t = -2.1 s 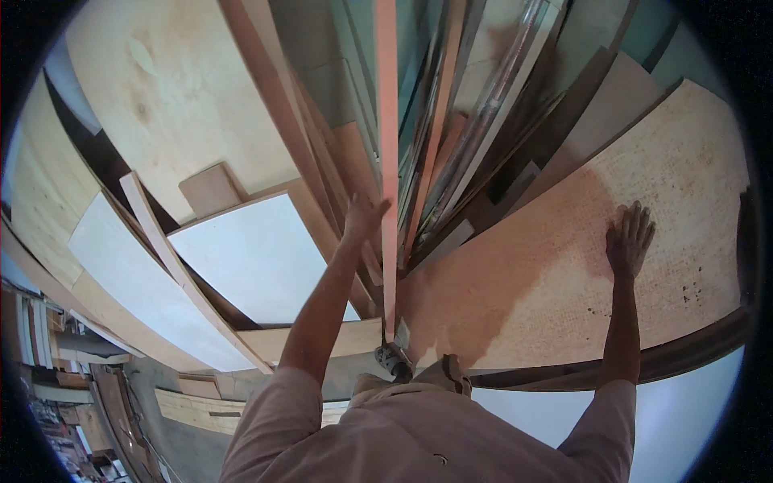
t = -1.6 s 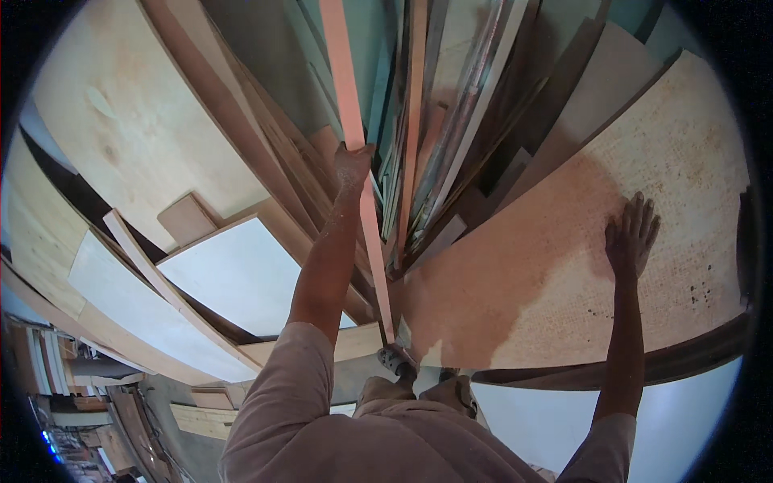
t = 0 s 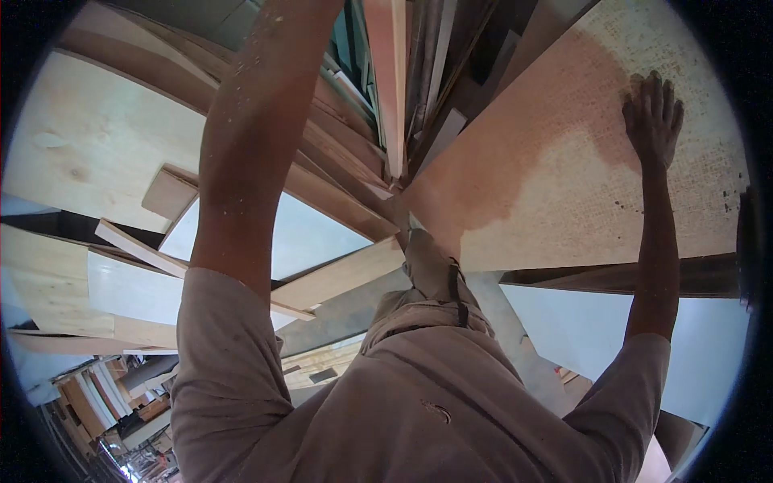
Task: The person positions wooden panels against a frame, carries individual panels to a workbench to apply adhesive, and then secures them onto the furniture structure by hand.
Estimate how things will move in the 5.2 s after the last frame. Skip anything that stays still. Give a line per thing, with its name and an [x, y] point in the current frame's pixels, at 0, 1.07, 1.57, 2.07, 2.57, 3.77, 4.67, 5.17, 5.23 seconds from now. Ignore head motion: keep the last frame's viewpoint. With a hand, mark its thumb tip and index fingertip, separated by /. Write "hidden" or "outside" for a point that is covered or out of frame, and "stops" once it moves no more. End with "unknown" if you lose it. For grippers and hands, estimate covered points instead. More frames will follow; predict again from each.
bunch of thin wooden strips: hidden hidden hidden hidden [386, 67] [386, 67] [386, 67] [406, 31] [408, 28]

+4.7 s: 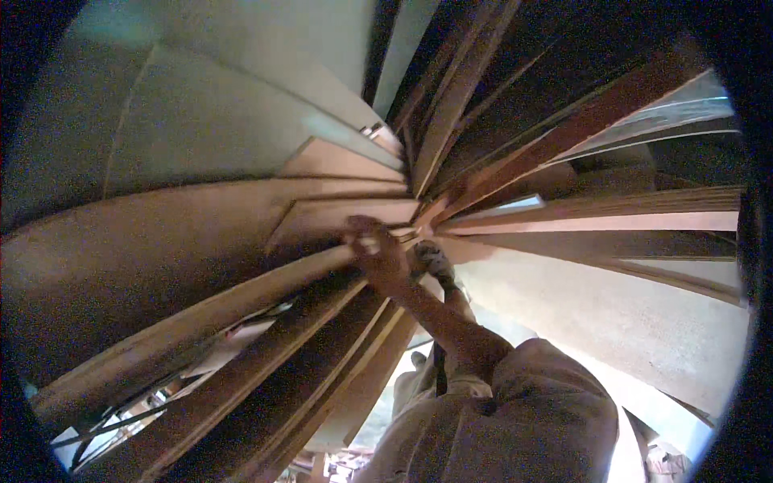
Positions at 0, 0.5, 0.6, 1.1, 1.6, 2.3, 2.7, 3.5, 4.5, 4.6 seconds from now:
bunch of thin wooden strips: [449, 109] [471, 46] [473, 42] [472, 54] [470, 60] [556, 48] [556, 48] hidden hidden hidden
right hand: [350, 240]/[351, 221] [442, 104]/[458, 99] [438, 104]/[453, 99] [441, 134]/[453, 127] [437, 144]/[454, 132] [516, 139]/[560, 127] [509, 172]/[557, 148] [689, 166]/[700, 183] [630, 133]/[633, 114] [637, 147]/[628, 123]

